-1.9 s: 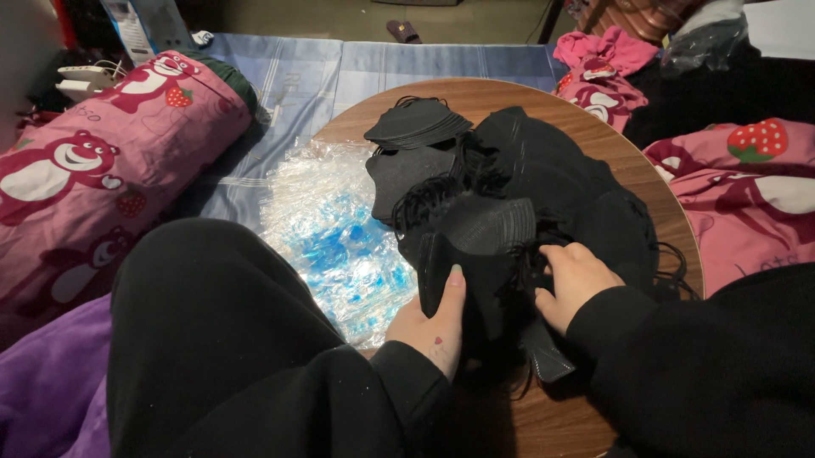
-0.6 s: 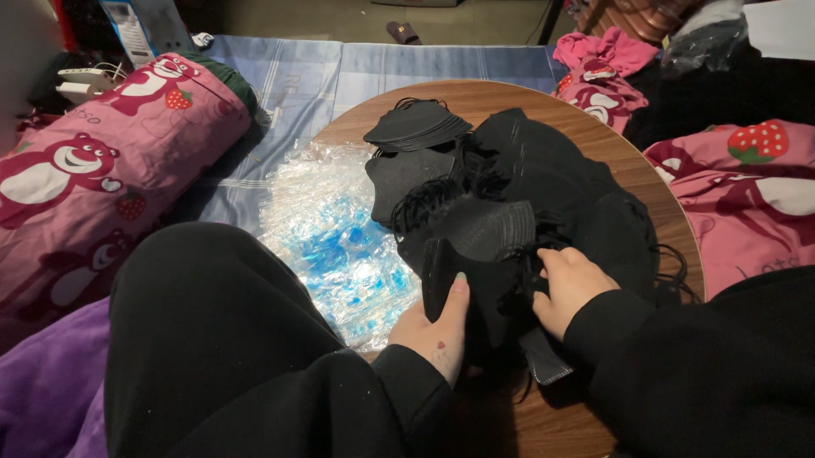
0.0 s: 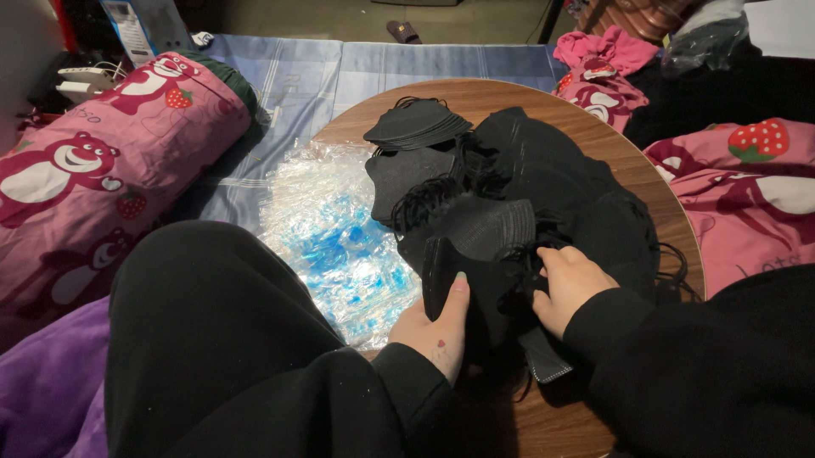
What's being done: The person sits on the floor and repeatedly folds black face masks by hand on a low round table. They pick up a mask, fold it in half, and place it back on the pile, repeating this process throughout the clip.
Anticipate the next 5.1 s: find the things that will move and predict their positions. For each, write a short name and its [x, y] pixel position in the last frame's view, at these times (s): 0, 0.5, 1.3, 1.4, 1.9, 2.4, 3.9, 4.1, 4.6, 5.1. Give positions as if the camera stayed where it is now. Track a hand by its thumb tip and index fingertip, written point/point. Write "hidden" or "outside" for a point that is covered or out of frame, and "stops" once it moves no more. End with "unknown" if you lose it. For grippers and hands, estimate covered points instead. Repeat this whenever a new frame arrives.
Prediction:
left hand: [460, 282]/[466, 310] [461, 281]/[467, 320] [463, 285]/[469, 325] [464, 285]/[469, 326] [466, 291]/[467, 324] [466, 295]/[466, 325] [468, 300]/[472, 337] stops
right hand: [544, 295]/[544, 254] [544, 296]/[546, 254] [544, 297]/[544, 255] [543, 296]/[545, 255] [543, 296]/[544, 257] [542, 298]/[543, 268] [543, 301]/[542, 275] [544, 305]/[540, 268] [544, 305]/[541, 272] [543, 304]/[540, 262]

